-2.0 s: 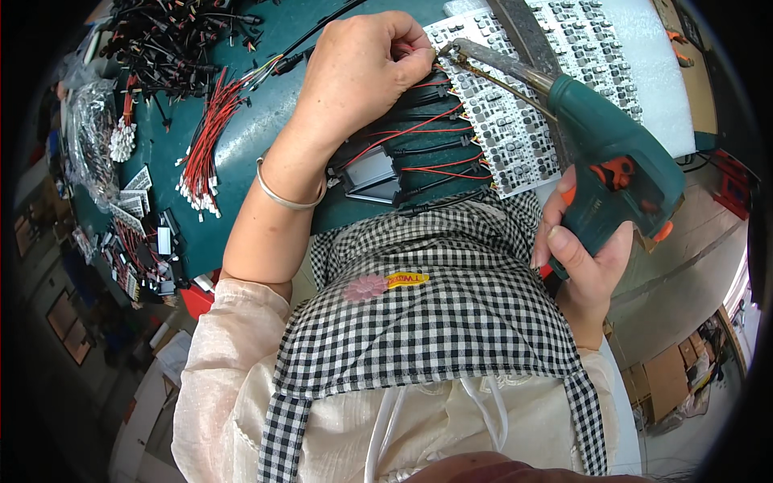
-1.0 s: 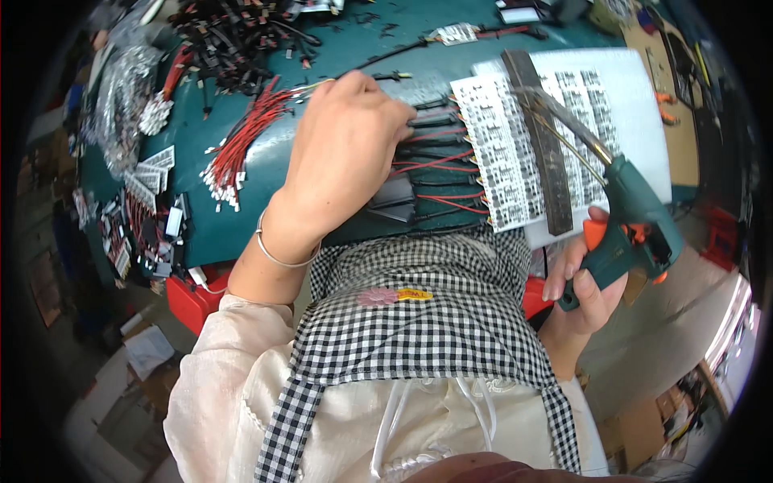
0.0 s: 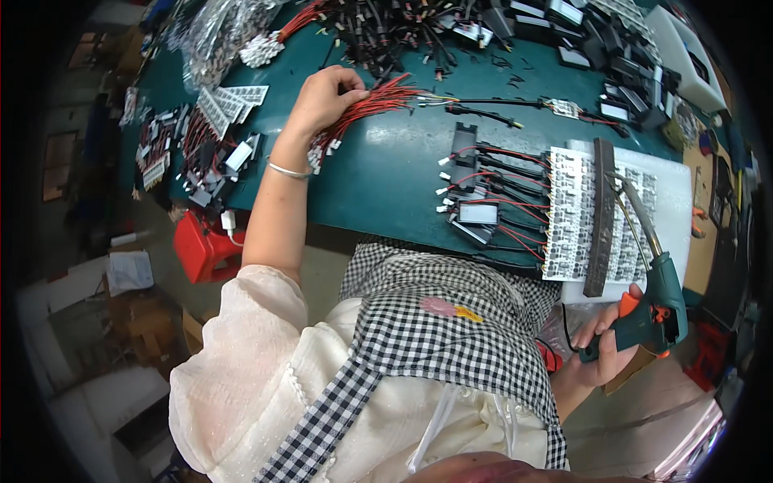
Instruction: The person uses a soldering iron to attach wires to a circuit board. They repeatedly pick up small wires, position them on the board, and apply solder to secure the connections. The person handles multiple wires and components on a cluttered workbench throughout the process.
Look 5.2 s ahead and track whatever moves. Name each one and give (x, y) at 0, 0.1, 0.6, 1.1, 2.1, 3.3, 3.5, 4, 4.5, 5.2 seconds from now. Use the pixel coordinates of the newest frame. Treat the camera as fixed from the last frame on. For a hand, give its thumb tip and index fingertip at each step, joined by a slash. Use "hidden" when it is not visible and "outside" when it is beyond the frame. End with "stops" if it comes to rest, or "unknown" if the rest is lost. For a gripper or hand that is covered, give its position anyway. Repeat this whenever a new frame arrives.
green soldering gun: (659, 293) (658, 296) (662, 314) (664, 316) (675, 300) (676, 308) (677, 310) (675, 307) (667, 307) (648, 302)
black plastic housing: hidden hidden hidden (498, 23) (621, 299) (641, 318) (641, 319) (626, 314) (614, 308) hidden
red and black wire with white plug: (362, 97) (355, 92) (356, 66) (420, 100) (581, 238) (609, 301) (611, 300) (604, 301) (588, 300) hidden
left hand: (361, 95)/(356, 90) (352, 88)/(345, 86) (350, 65)/(349, 63) (498, 14)/(497, 6) (581, 255)/(573, 255) (597, 295)/(601, 294) (597, 292)/(606, 293) (590, 312)/(618, 288) (590, 304)/(591, 300) (567, 177)/(557, 172)
right hand: (609, 331)/(633, 284) (607, 333)/(632, 289) (614, 344)/(639, 304) (611, 346)/(639, 306) (615, 311)/(651, 270) (637, 332)/(656, 286) (636, 333)/(658, 287) (623, 332)/(652, 284) (602, 322)/(645, 281) (582, 318)/(623, 277)

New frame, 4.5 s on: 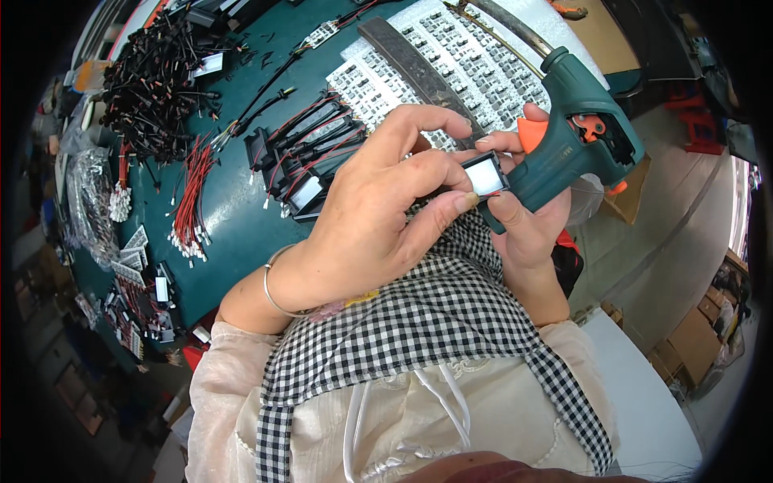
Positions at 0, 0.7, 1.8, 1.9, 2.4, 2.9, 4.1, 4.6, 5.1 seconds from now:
green soldering gun: (580, 111) (550, 126) (494, 116) (491, 116) (467, 104) (465, 103) (488, 104) (470, 99) (519, 78)
black plastic housing: (481, 178) hidden (235, 121) stops
red and black wire with white plug: (453, 190) hidden (253, 141) (251, 139) (248, 137) stops
left hand: (459, 192)/(458, 187) (322, 101)/(314, 106) (332, 83)/(321, 86) stops
right hand: (496, 199)/(531, 105) (472, 210)/(500, 124) (457, 205)/(477, 140) (452, 205)/(473, 140) (432, 194)/(449, 145) (433, 196)/(449, 142) (452, 198)/(467, 137) (437, 197)/(455, 146) (475, 180)/(494, 108)

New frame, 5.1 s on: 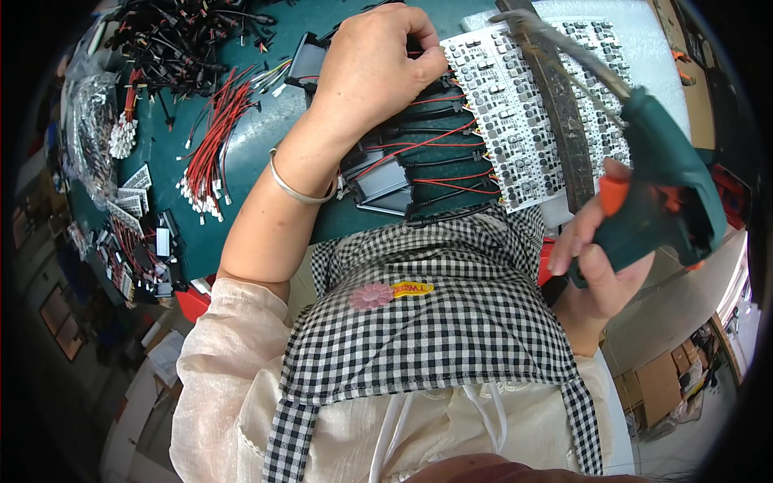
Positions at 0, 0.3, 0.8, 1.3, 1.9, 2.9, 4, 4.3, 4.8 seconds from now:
green soldering gun: (658, 159) (702, 183) (668, 125) (564, 59) (625, 68) (635, 70) (653, 86) (660, 98) (670, 102)
white circuit board panel: (507, 118) (507, 118) (507, 118) (507, 118) (515, 115) (506, 113) (93, 240) (136, 192) (122, 219)
dark flat metal bar: (563, 103) (563, 103) (563, 103) (563, 103) (580, 87) (567, 97) (583, 75) (586, 81) (598, 103)
left hand: (436, 47)/(427, 43) (435, 54)/(424, 47) (431, 47)/(421, 39) (416, 33)/(399, 17) (465, 70)/(468, 64) (472, 80)/(488, 62) (75, 249)/(69, 233) (117, 193)/(105, 179) (476, 177)/(496, 130)
right hand: (591, 244)/(611, 158) (615, 225)/(657, 162) (568, 151)/(621, 130) (536, 118)/(600, 71) (563, 114)/(613, 76) (563, 110)/(600, 99) (598, 118)/(625, 104) (602, 125)/(628, 117) (595, 128)/(629, 128)

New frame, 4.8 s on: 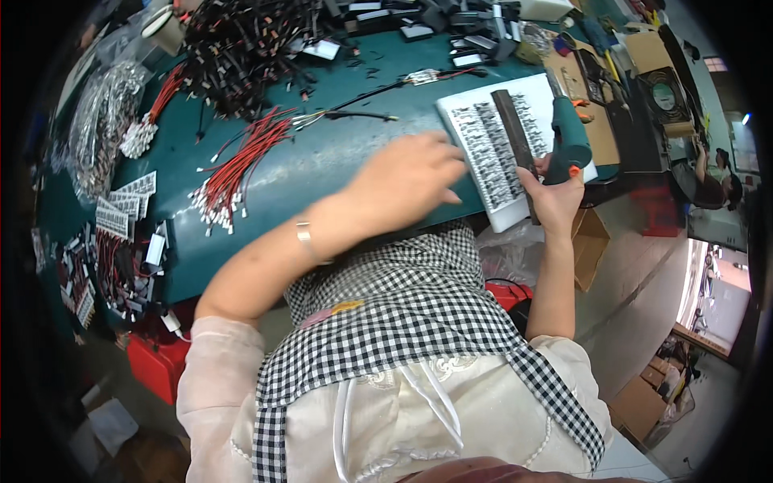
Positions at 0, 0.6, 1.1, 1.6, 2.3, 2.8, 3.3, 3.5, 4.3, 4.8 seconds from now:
green soldering gun: (569, 135) (519, 114) (555, 138) (564, 133) (536, 113) (536, 114) (538, 120) (541, 117) stops
white circuit board panel: (493, 151) (477, 161) (477, 131) stops
dark flat metal bar: (519, 145) (501, 138) (490, 115) stops
short black connector cable: (360, 115) (360, 115) (387, 123) (458, 147) (476, 159) stops
left hand: (448, 201)/(460, 168) (478, 228)/(484, 175) (384, 130)/(393, 112) (460, 146)/(460, 149) (478, 152)/(481, 164) (478, 155)/(481, 176) (478, 162)/(479, 183) (475, 170)/(472, 169) (478, 180)/(483, 158) (469, 175)/(472, 158)
right hand: (521, 167)/(544, 161) (503, 159)/(530, 121) (522, 165)/(550, 149) (514, 170)/(529, 143) (487, 162)/(506, 120) (487, 166)/(501, 127) (485, 175)/(498, 138) (490, 165)/(495, 152) (492, 166)/(508, 127) (490, 166)/(513, 124)

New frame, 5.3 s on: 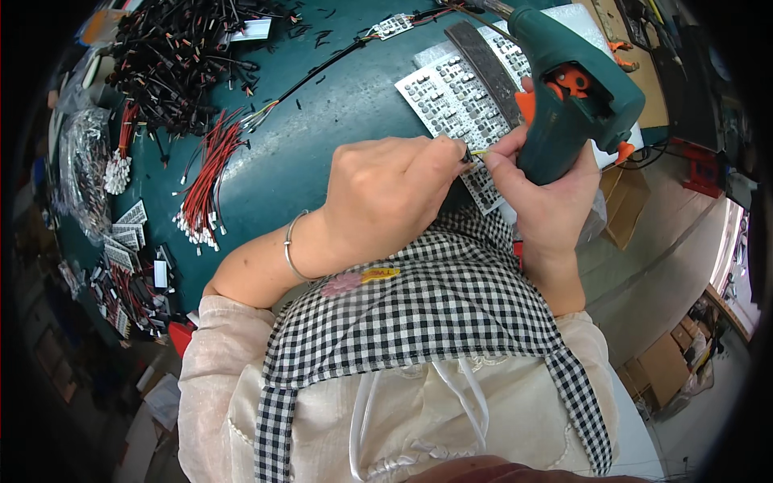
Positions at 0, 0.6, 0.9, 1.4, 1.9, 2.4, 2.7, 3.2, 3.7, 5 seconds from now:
green soldering gun: (565, 70) (582, 107) (588, 87) (568, 68) (590, 84) (589, 147) (569, 150) (554, 142) (558, 141) (571, 159)
short black connector cable: (464, 156) (455, 137) (462, 138) (460, 155) (455, 168) (380, 95) (376, 94) (379, 94) (378, 94) (391, 97)
left hand: (453, 166)/(454, 154) (456, 148)/(449, 131) (464, 147)/(458, 132) (470, 167)/(467, 150) (458, 181)/(460, 152) (384, 101)/(379, 95) (384, 99)/(379, 94) (386, 99)/(381, 94) (387, 100)/(380, 91) (393, 108)/(386, 95)
right hand: (492, 159)/(517, 103) (479, 157)/(503, 130) (494, 150)/(528, 97) (496, 143)/(509, 129) (517, 154)/(538, 87) (567, 203)/(568, 149) (545, 213)/(551, 160) (524, 211)/(533, 157) (526, 204)/(535, 160) (531, 228)/(552, 170)

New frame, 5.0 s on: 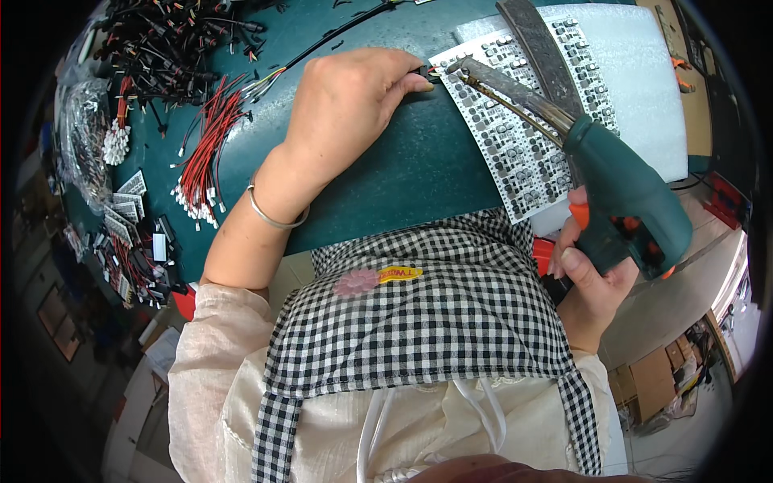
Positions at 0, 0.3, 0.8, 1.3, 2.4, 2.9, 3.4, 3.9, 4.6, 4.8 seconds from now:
green soldering gun: (620, 184) (609, 179) (631, 176) (622, 178) (658, 178) (662, 177) (659, 179) (657, 188) (618, 206) (606, 201)
left hand: (422, 85)/(415, 69) (419, 85)/(415, 65) (419, 83)/(417, 65) (420, 80)/(420, 61) (419, 78)/(419, 59) (414, 84)/(423, 58) (416, 69)/(418, 59) (420, 79)/(420, 80) stops
right hand: (562, 253)/(596, 189) (553, 246)/(577, 194) (578, 237)/(594, 183) (568, 244)/(592, 183) (602, 245)/(612, 165) (605, 245)/(616, 169) (606, 247)/(617, 172) (602, 254)/(615, 178) (555, 263)/(576, 204) (546, 258)/(570, 204)

